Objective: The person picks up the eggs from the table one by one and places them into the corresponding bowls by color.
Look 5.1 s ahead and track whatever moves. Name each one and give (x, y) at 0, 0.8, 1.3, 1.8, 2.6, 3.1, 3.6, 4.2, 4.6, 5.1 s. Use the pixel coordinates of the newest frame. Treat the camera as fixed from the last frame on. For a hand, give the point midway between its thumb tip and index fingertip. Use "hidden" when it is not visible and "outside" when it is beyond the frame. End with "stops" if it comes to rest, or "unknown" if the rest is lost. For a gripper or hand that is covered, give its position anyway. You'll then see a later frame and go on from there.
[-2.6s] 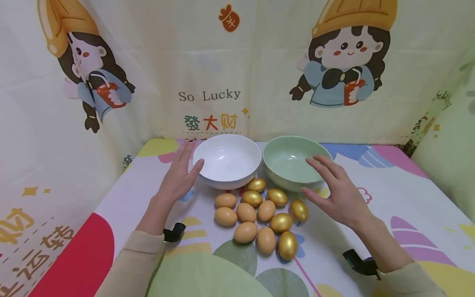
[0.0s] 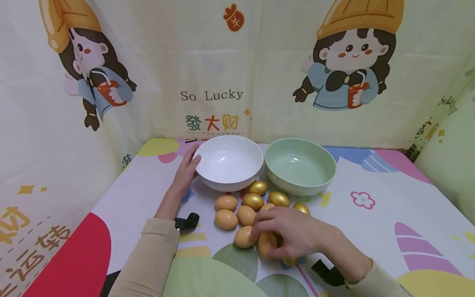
brown egg: (267, 244) (266, 245) (267, 228) (258, 194) (243, 164) (235, 161) (231, 165) (228, 170) stops
right hand: (261, 251) (263, 253) (264, 233) (254, 198) (240, 168) (230, 164) (225, 168) (225, 175) (225, 176) (222, 171)

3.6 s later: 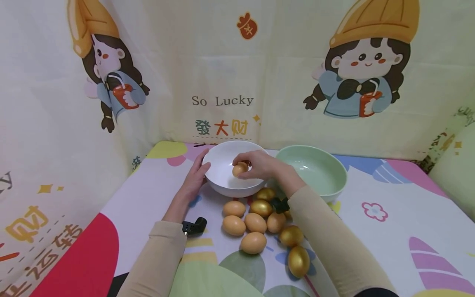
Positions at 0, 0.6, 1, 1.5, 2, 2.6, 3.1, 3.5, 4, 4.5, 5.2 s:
brown egg: (240, 170) (238, 175) (237, 178) stops
right hand: (234, 173) (234, 180) (234, 181) (231, 176) (231, 169) (233, 179) (232, 194) (236, 204) (239, 218) (244, 240) (248, 248)

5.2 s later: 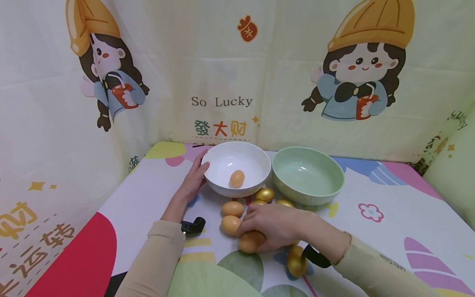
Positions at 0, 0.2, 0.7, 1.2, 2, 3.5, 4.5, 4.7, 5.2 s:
brown egg: (251, 242) (251, 241) (249, 237) (247, 220) (248, 184) (240, 175) stops
right hand: (247, 248) (248, 248) (246, 243) (245, 223) (245, 187) (240, 176) stops

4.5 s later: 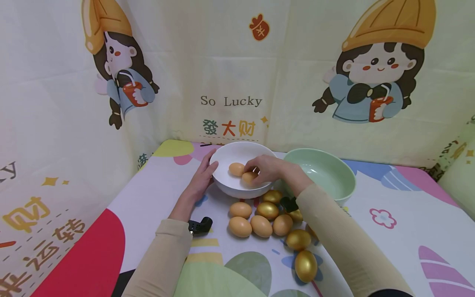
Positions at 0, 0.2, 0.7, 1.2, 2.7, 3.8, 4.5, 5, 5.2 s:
right hand: (248, 180) (248, 181) (247, 180) (246, 173) (257, 181) (256, 217) (257, 228) stops

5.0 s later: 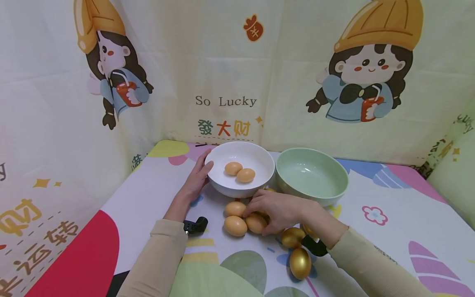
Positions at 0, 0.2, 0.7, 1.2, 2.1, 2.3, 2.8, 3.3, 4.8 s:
brown egg: (256, 223) (256, 223) (254, 213) (255, 193) (248, 170) (245, 172) (241, 174) (241, 176) (237, 177)
right hand: (252, 229) (250, 229) (252, 215) (253, 197) (244, 173) (242, 174) (237, 177) (237, 179) (233, 179)

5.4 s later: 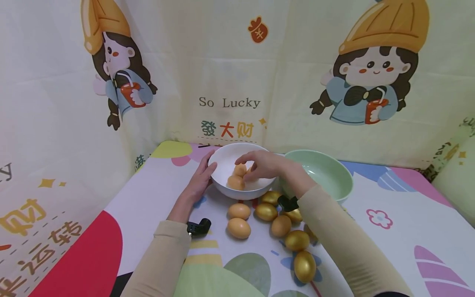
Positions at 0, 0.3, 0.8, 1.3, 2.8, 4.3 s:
right hand: (239, 173) (241, 170) (246, 172) (257, 180) (272, 215) (278, 229)

